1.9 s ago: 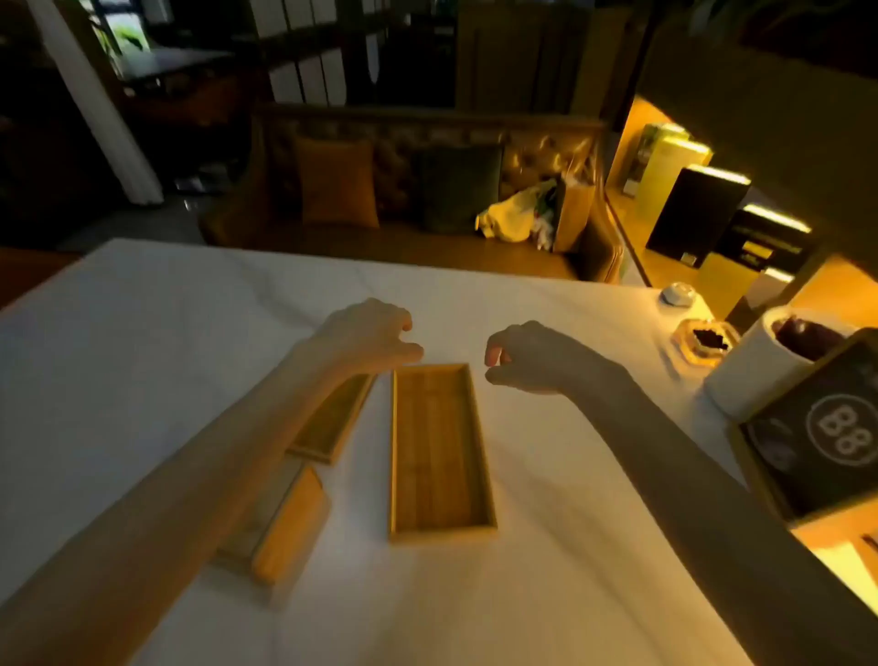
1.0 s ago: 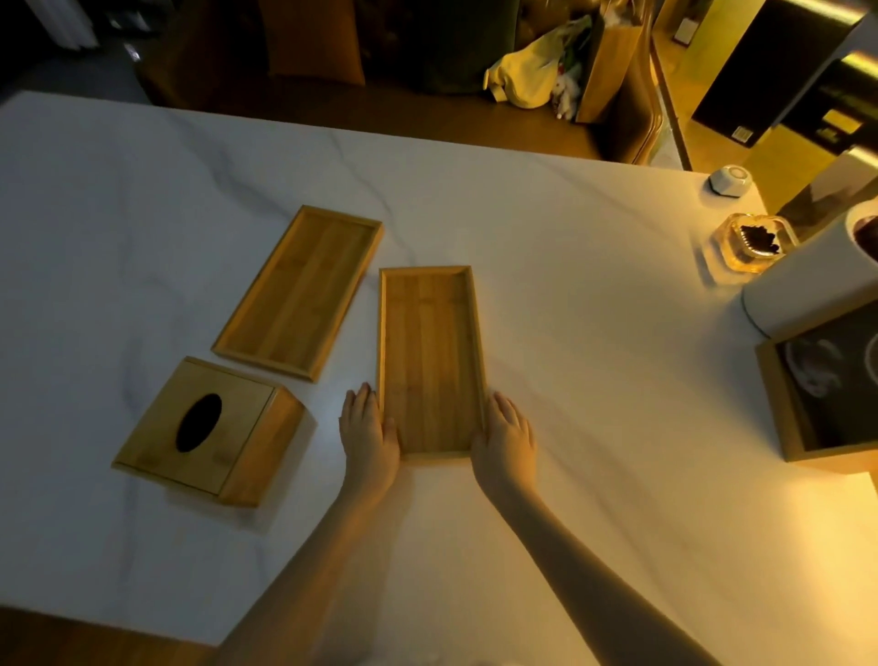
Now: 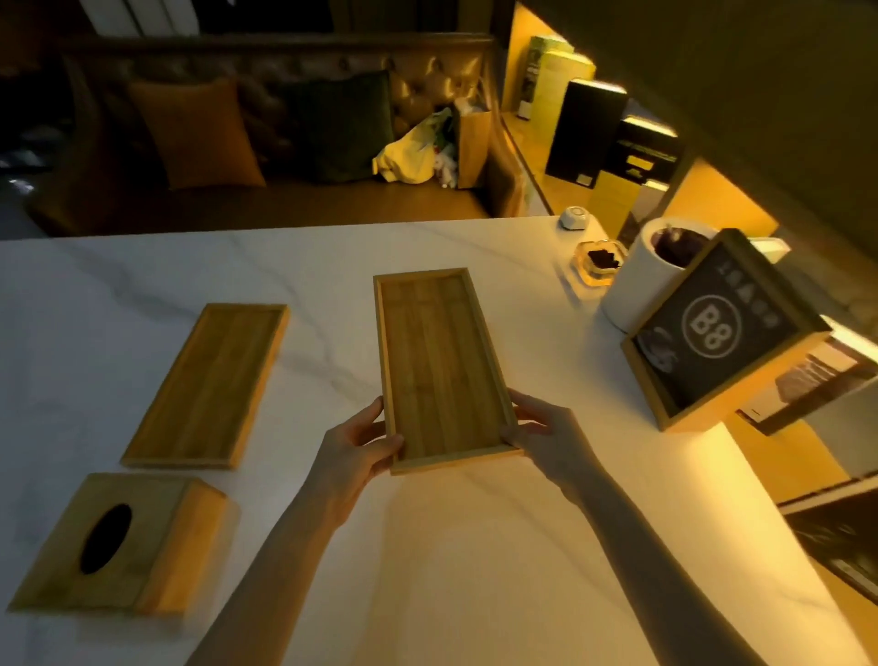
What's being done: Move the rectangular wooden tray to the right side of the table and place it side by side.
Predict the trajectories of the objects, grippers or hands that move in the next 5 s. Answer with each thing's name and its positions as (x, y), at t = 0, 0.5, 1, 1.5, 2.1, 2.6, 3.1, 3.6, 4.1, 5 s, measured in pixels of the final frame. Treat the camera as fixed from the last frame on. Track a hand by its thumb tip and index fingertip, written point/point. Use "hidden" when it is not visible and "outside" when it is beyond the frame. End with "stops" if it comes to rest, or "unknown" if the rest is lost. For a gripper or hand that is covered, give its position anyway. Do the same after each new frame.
rectangular wooden tray: (439, 364) (559, 342) (570, 347) (577, 348) (574, 352) (580, 348) (583, 356) (582, 358) (582, 358) (589, 359)
left hand: (399, 434)/(394, 395) (518, 395)/(511, 367) (539, 392)/(527, 370) (551, 391)/(547, 366) (552, 398)/(541, 369) (571, 399)/(540, 378) (574, 426)/(555, 386) (577, 432)/(556, 390) (579, 430)/(559, 389) (451, 374)/(443, 377)
right hand: (502, 426)/(498, 386) (615, 406)/(605, 375) (626, 400)/(623, 374) (638, 397)/(634, 378) (631, 415)/(626, 396) (605, 429)/(616, 421) (627, 432)/(628, 434) (630, 436)/(632, 430) (623, 450)/(634, 421) (490, 373)/(499, 379)

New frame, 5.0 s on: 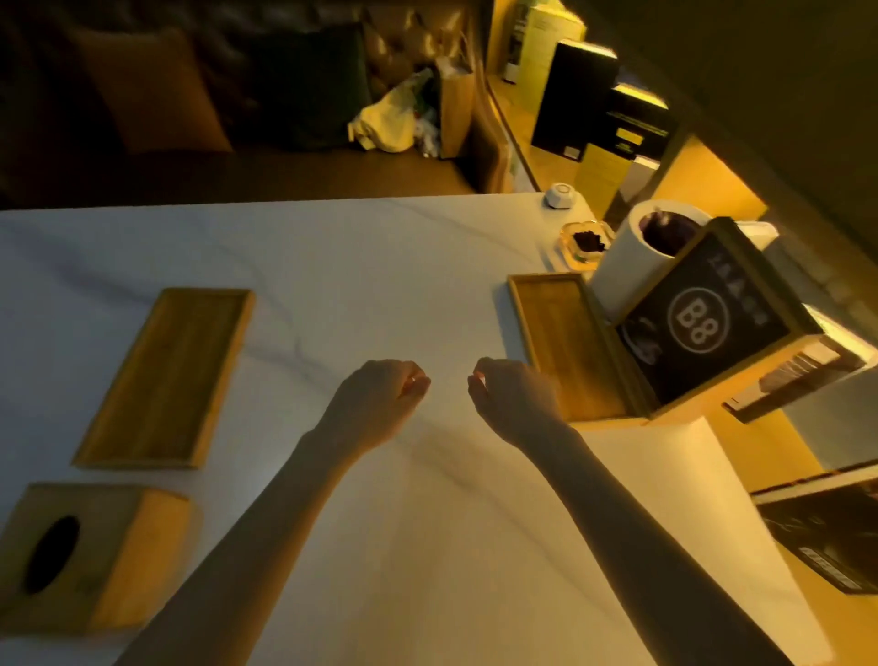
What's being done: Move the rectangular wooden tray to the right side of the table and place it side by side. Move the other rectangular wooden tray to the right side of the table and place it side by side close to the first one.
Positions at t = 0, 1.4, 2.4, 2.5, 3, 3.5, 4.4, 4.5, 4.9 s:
rectangular wooden tray: (171, 373) (239, 396) (320, 314) (339, 307) (435, 324) (449, 364) (455, 359) stops
left hand: (427, 375)/(420, 375) (107, 396)/(118, 392) (208, 370)/(213, 335) (236, 369)/(240, 330) (393, 374)/(391, 342) (425, 397)/(419, 368) (431, 386)/(422, 360) stops
right hand: (470, 371)/(480, 376) (188, 429)/(211, 400) (328, 389)/(336, 358) (357, 388)/(363, 355) (493, 392)/(487, 369) (515, 410)/(511, 393) (518, 400)/(511, 390) stops

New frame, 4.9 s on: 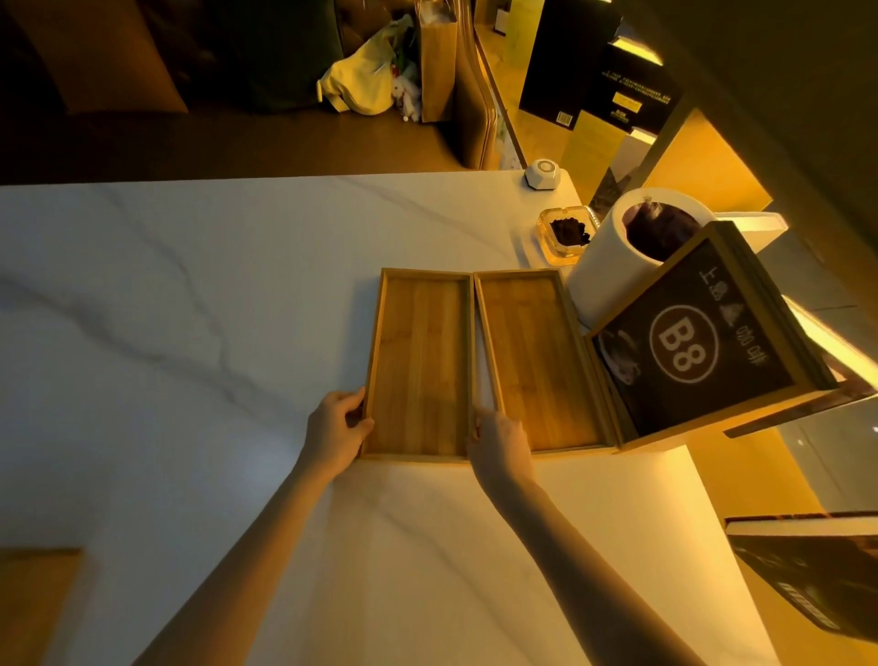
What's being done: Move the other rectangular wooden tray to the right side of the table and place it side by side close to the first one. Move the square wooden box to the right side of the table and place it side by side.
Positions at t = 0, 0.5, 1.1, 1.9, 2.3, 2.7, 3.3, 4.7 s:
rectangular wooden tray: (421, 361) (422, 365) (426, 370) stops
square wooden tissue box: (33, 604) (33, 604) (33, 604) (33, 604) (33, 604) (33, 604) (33, 604) (6, 585)
left hand: (371, 418)/(362, 383) (383, 489)/(357, 433) (385, 492)/(366, 437) (410, 502)/(389, 446) (411, 505)/(389, 449) (413, 501)/(390, 449) (353, 484)/(346, 510) outside
right hand: (473, 430)/(468, 420) (417, 503)/(443, 446) (433, 509)/(453, 452) (462, 504)/(475, 450) (462, 508)/(476, 455) (464, 509)/(476, 456) (420, 473)/(430, 465) outside/(14, 555)

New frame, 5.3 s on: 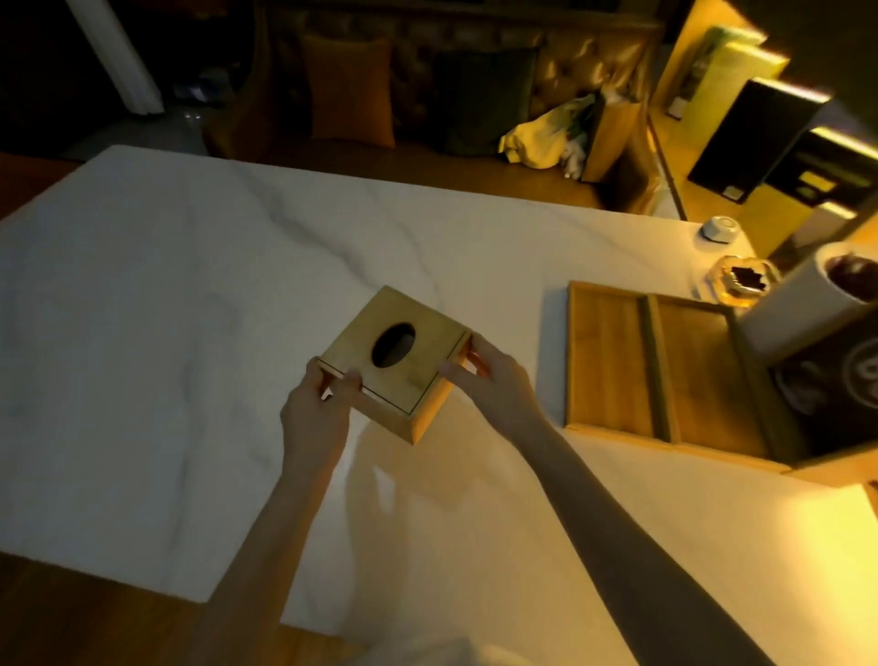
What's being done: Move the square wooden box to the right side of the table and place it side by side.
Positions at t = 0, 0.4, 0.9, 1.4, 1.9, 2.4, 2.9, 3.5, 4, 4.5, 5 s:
square wooden tissue box: (397, 357) (535, 345) (719, 459) (781, 541) (774, 554) (794, 556) (786, 553) (804, 559) (849, 553) outside outside
left hand: (352, 367)/(350, 374) (490, 351)/(480, 350) (678, 446)/(636, 431) (733, 514)/(695, 458) (726, 535)/(689, 479) (788, 590)/(728, 513) (754, 575)/(734, 493) (744, 580)/(738, 503) (777, 564)/(777, 496) (824, 531)/(829, 477) (839, 525)/(848, 473)
right hand: (439, 359)/(451, 346) (590, 359)/(605, 324) (791, 504)/(832, 486) (847, 590)/outside (835, 606)/(864, 589) (846, 611)/outside (809, 603)/outside (762, 591)/(818, 577) (809, 587)/(863, 572) (864, 561)/outside (873, 550)/outside

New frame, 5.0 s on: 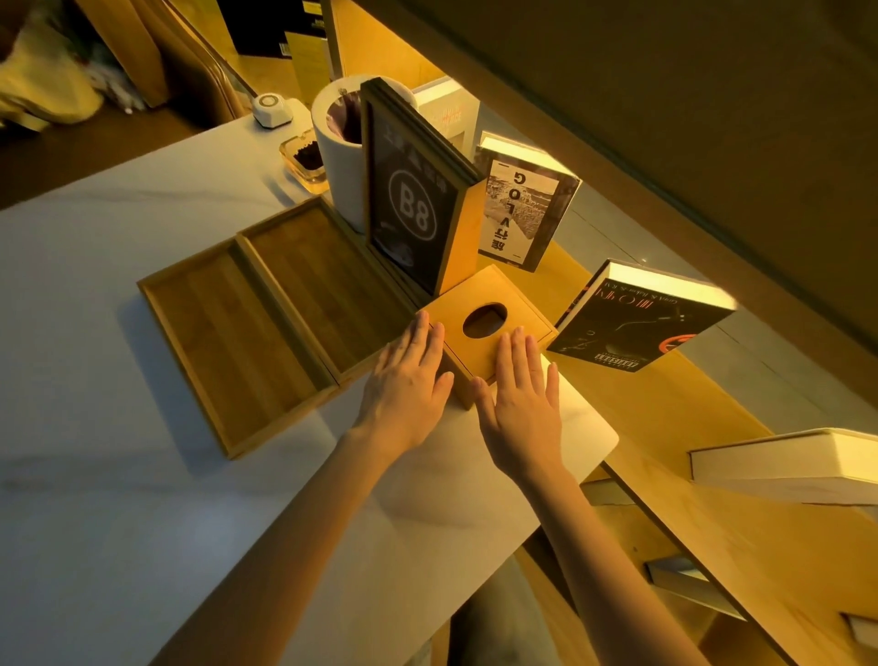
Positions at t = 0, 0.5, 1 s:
left hand: (451, 368)/(438, 316) (451, 366)/(440, 315) (413, 379)/(395, 345)
right hand: (473, 374)/(504, 328) (471, 371)/(503, 326) (394, 361)/(395, 337)

